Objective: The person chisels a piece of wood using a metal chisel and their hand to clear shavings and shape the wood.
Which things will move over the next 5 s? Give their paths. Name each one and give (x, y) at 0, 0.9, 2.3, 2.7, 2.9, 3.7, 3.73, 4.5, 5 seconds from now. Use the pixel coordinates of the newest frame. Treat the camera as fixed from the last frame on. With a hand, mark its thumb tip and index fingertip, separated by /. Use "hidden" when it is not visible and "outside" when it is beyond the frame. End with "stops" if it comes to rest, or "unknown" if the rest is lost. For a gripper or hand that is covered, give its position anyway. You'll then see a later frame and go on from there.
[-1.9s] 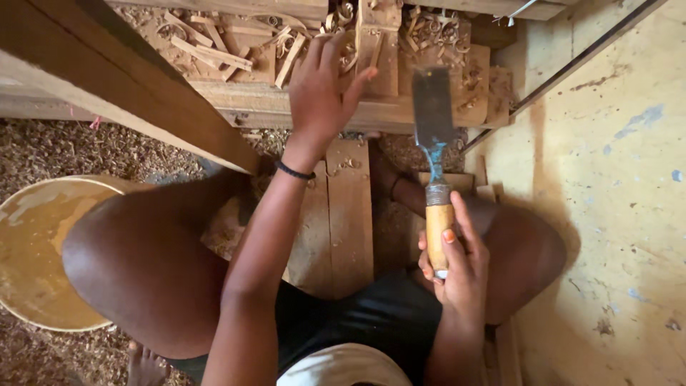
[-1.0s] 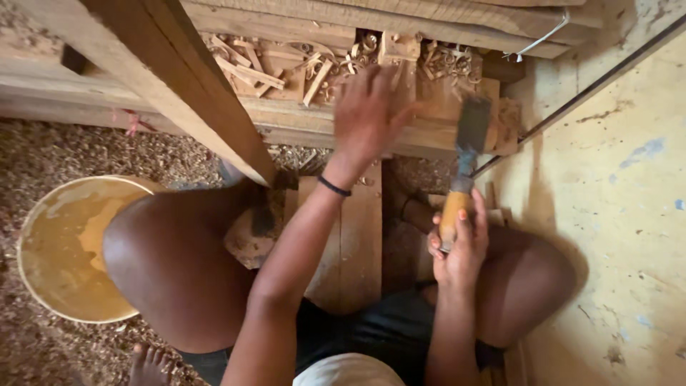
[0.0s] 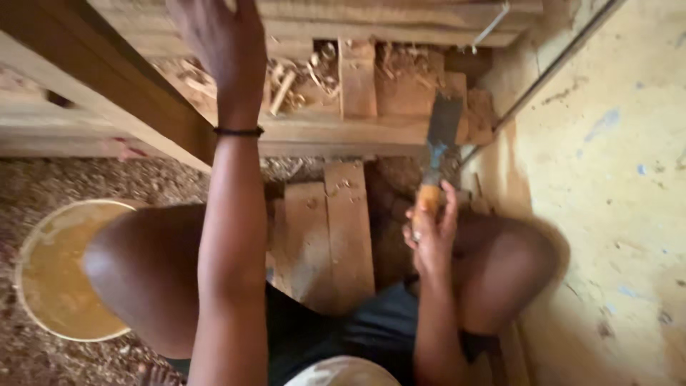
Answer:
wide metal chisel with wooden handle: (434, 166) (436, 167) (433, 169) (433, 168) (432, 169) (433, 170) (433, 170) (419, 186) (394, 194)
small thin wooden strip: hidden (263, 93) hidden hidden hidden (352, 78) stops
left hand: outside (275, 98)/(260, 88) (334, 88)/(329, 98) (368, 77)/(342, 83) (342, 73)/(326, 86) (338, 61)/(330, 56) (333, 58)/(328, 49) (449, 189)/(435, 164) (442, 189)/(410, 180)
right hand: (423, 202)/(443, 182) (416, 205)/(442, 182) (403, 212)/(438, 188) (402, 213)/(436, 189) (401, 214)/(435, 191) (402, 215)/(437, 191) (402, 215)/(438, 191) (434, 237)/(439, 208) (423, 241)/(416, 214)

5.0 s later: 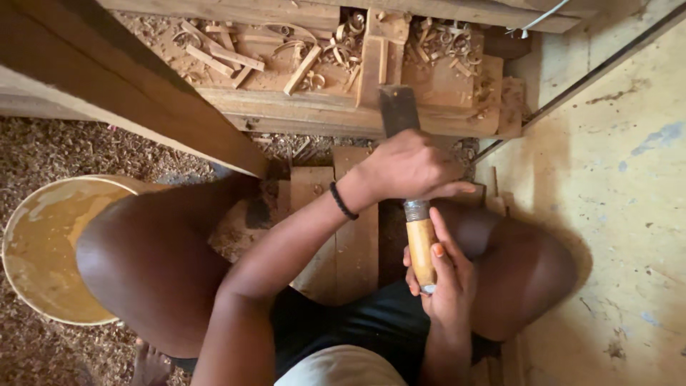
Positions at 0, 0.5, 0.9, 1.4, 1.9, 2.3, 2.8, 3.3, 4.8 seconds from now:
wide metal chisel with wooden handle: (414, 191) (413, 187) (408, 184) (409, 154) (413, 145) (422, 168) (406, 161) (406, 143) (421, 148)
left hand: (469, 192)/(434, 177) (466, 183)/(435, 176) (471, 181)/(436, 169) (474, 141)/(437, 130) (481, 154)/(457, 127) (489, 176)/(452, 162) (477, 154)/(439, 146) (473, 129)/(443, 124) (389, 90)/(376, 60)
right hand: (441, 245)/(432, 212) (442, 242)/(433, 209) (427, 238)/(424, 204) (416, 196)/(418, 164) (431, 192)/(427, 161) (440, 222)/(436, 187) (427, 212)/(421, 181) (417, 189)/(409, 162) (424, 202)/(420, 183)

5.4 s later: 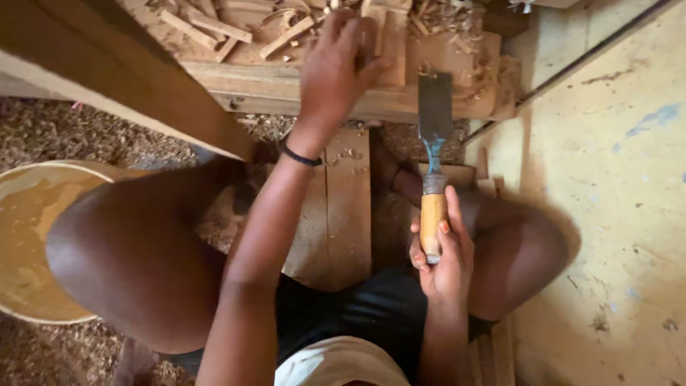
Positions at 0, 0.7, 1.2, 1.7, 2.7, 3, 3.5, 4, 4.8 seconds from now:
wide metal chisel with wooden handle: (434, 167) (436, 176) (419, 171) (412, 167) (405, 115) (421, 116) (427, 147) (409, 142) (404, 118)
left hand: (385, 65)/(367, 27) (455, 124)/(444, 43) (474, 162)/(440, 150) (466, 143)/(438, 140) (462, 81)/(439, 75) (492, 99)/(466, 90) (494, 151)/(459, 138) (467, 132)/(451, 128) (465, 87)/(448, 87)
right hand: (444, 224)/(448, 188) (450, 237)/(453, 200) (438, 233)/(440, 195) (434, 226)/(435, 190) (410, 162)/(422, 129) (442, 172)/(444, 133) (447, 213)/(448, 172) (425, 200)/(429, 163) (418, 170)/(423, 131)

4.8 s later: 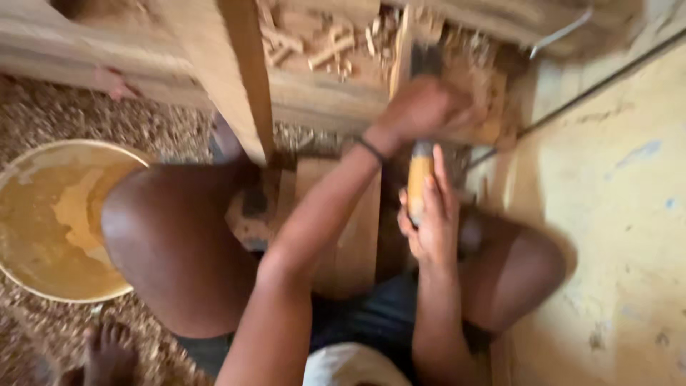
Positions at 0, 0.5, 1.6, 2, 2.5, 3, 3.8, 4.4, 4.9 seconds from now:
wide metal chisel with wooden handle: (423, 135) (445, 171) (431, 176) (430, 177) (444, 185) (428, 185) (423, 176) (430, 144) (446, 183)
left hand: (479, 113)/(464, 113) (415, 73)/(406, 41) (409, 89)/(406, 64) (402, 86)/(395, 59) (486, 183)/(494, 139) (488, 188)/(457, 176) (485, 174)/(447, 162) (497, 145)/(459, 135) (510, 181)/(475, 173)
right hand: (436, 181)/(439, 149) (458, 213)/(457, 186) (439, 222)/(443, 197) (439, 225)/(443, 199) (457, 240)/(451, 211) (453, 241)/(443, 210) (436, 230)/(433, 200) (447, 193)/(445, 166) (477, 235)/(464, 204)

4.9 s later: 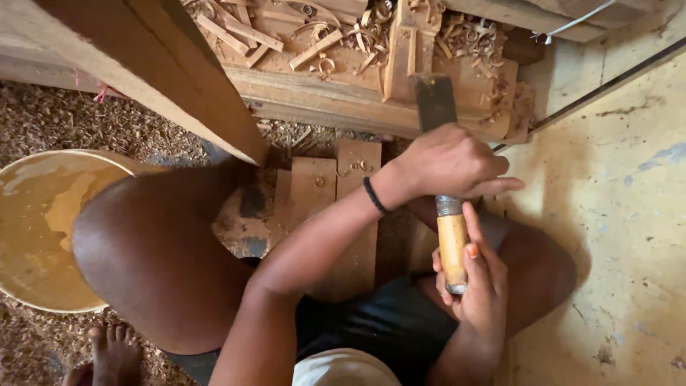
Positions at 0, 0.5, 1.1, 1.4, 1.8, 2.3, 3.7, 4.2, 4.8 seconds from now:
wide metal chisel with wooden handle: (446, 187) (439, 185) (425, 178) (426, 155) (423, 138) (468, 156) (438, 188) (437, 184) (427, 181)
left hand: (515, 188)/(477, 176) (508, 180)/(469, 172) (497, 169)/(457, 160) (497, 139)/(466, 131) (492, 116)/(467, 113) (420, 89)/(406, 66) (497, 196)/(463, 178) (497, 188)/(458, 175) (491, 178)/(455, 170)
right hand: (477, 245)/(466, 208) (467, 243)/(457, 207) (435, 234)/(438, 195) (433, 208)/(443, 171) (425, 185)/(436, 150) (462, 209)/(476, 176) (470, 248)/(457, 211) (465, 246)/(456, 209) (444, 241)/(444, 205)

